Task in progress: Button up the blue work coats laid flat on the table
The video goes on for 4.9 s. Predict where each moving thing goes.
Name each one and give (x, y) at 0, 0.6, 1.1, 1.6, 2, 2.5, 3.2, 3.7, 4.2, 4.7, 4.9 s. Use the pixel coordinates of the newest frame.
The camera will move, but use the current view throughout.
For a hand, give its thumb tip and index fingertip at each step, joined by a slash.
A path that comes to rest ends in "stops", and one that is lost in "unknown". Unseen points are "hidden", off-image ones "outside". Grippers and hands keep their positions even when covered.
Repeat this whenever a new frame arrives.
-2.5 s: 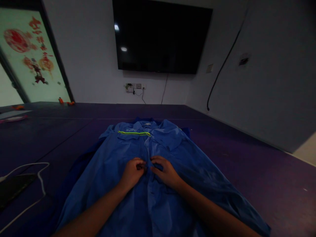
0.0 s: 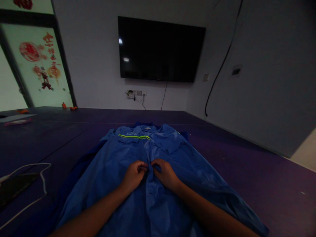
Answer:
left hand: (145, 170)/(149, 167) (146, 171)/(149, 167) (146, 171)/(149, 167) (147, 170)/(148, 160) (148, 169)/(150, 159) (148, 170)/(153, 165) (146, 174)/(150, 163) (147, 175)/(150, 163) (146, 174)/(150, 165) (146, 174)/(150, 172) (147, 174)/(151, 172)

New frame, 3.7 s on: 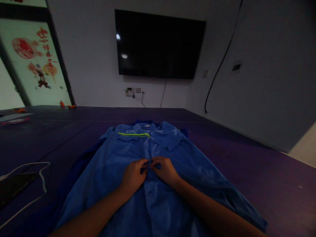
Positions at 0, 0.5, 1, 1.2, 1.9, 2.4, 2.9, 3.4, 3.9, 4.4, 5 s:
left hand: (147, 172)/(150, 161) (146, 171)/(150, 162) (146, 171)/(150, 169) (147, 171)/(151, 170) (147, 171)/(151, 168) (148, 172)/(151, 168) (147, 172)/(152, 169) (147, 172)/(152, 169) (147, 171)/(152, 170) (147, 172)/(151, 171) (148, 172)/(151, 168)

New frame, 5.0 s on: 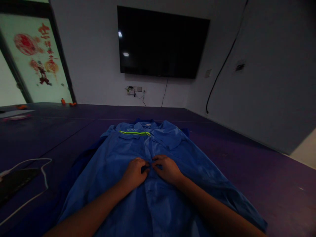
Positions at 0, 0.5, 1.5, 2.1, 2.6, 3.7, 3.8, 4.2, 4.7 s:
left hand: (148, 170)/(151, 167) (149, 171)/(152, 168) (149, 171)/(153, 169) (149, 171)/(152, 170) (147, 171)/(151, 173) (149, 172)/(151, 174) (149, 172)/(152, 174) (150, 173)/(153, 174) (150, 172)/(152, 171)

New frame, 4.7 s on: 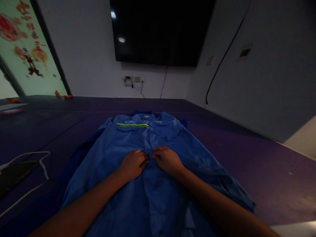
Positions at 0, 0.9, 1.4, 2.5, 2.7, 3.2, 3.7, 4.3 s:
left hand: (148, 162)/(150, 161) (141, 168)/(144, 171) (152, 180)/(154, 173) (148, 171)/(147, 174) (149, 175)/(149, 175) (148, 179)/(146, 179) (146, 179)/(146, 181) (144, 178)/(147, 180)
right hand: (154, 156)/(152, 158) (148, 169)/(154, 174) (150, 182)/(160, 185) (151, 171)/(157, 173) (154, 175)/(157, 175) (153, 178)/(159, 177) (152, 179)/(157, 177) (155, 178)/(153, 178)

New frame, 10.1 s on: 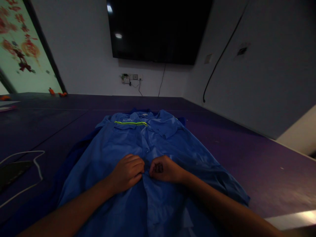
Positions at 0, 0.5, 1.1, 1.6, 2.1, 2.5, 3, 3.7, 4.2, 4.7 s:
right hand: (152, 178)/(150, 176) (150, 178)/(150, 177) (150, 177)/(151, 176) (150, 178)/(150, 177) (150, 178)/(149, 177) (150, 178)/(150, 177) (149, 177)/(151, 177) (150, 176)/(150, 175) (150, 176)/(145, 172) (150, 175)/(144, 170)

